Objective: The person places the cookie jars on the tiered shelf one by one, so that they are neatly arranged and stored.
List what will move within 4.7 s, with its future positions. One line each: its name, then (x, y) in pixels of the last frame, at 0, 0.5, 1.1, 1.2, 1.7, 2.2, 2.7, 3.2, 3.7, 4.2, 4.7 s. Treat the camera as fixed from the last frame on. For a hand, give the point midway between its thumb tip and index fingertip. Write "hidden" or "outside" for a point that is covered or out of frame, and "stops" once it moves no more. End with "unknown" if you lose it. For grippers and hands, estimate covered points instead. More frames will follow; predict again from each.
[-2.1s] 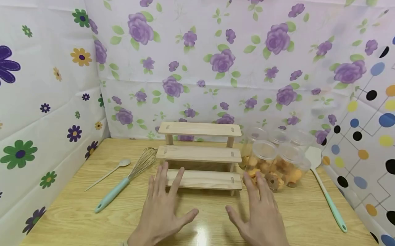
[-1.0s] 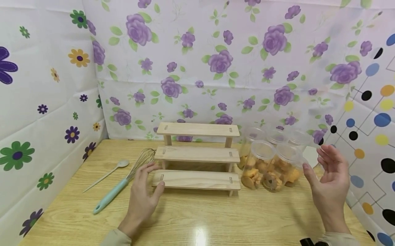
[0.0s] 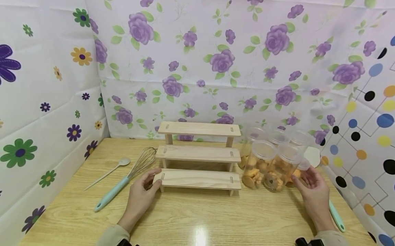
small clear cookie jar: (298, 171) (299, 171) (304, 168) (308, 165) (325, 145) (312, 124) (266, 114) (228, 115) (196, 112) (176, 111) (172, 114)
right hand: (293, 168) (291, 170) (299, 167) (302, 165) (319, 144) (307, 123) (264, 112) (226, 111) (196, 110) (175, 111) (172, 114)

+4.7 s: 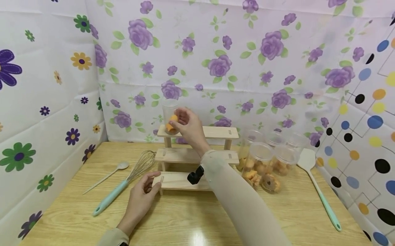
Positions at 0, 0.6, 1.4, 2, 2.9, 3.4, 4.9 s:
right hand: (171, 116) (178, 114) (209, 113) (259, 122) (289, 154) (282, 165) (273, 172)

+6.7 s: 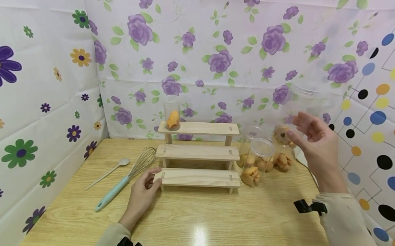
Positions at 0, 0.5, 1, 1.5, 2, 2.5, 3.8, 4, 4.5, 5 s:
tall clear jar with chocolate chip cookies: (297, 115) (257, 104) (230, 100) (211, 101) (201, 105) stops
right hand: (287, 123) (251, 110) (227, 107) (208, 107) (200, 109) (199, 113) (217, 104) (227, 104) (257, 109) (269, 129)

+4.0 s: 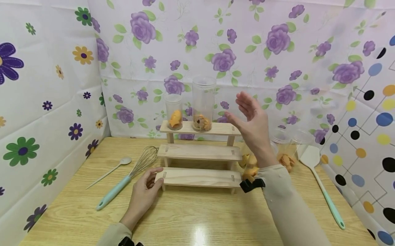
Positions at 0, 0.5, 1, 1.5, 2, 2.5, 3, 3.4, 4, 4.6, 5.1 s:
tall clear jar with golden cookies: (252, 169) (252, 169) (252, 169) (252, 169) (259, 164) (258, 163) (259, 163) (259, 163) (264, 157) (263, 142) (252, 121)
right hand: (230, 104) (261, 109) (273, 129) (271, 151) (260, 163) (257, 167) (255, 167) (255, 167) (259, 162) (257, 146) (247, 127)

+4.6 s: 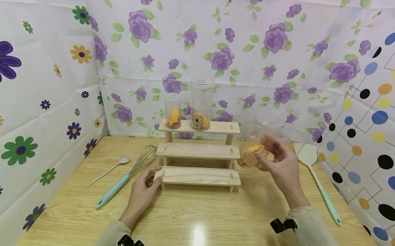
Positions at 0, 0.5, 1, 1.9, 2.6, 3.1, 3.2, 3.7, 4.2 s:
tall clear jar with golden cookies: (260, 140) (250, 120) (239, 106) (230, 104) stops
right hand: (255, 144) (245, 126) (234, 113) (227, 111) (227, 113) (232, 111) (235, 111) (259, 117) (279, 124)

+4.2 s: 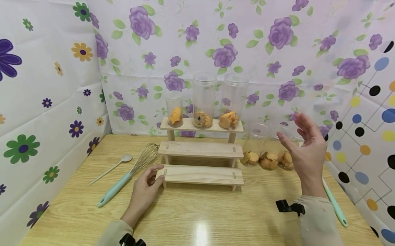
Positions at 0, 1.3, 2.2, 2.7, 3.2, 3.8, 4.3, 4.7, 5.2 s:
tall clear jar with orange-brown cookies: (289, 154) (289, 154) (295, 148) (295, 148) (301, 145) (314, 129) (315, 122) (289, 123) (255, 120)
right hand: (284, 123) (303, 138) (289, 150) (288, 150) (293, 147) (306, 133) (305, 128) (283, 126) (249, 127)

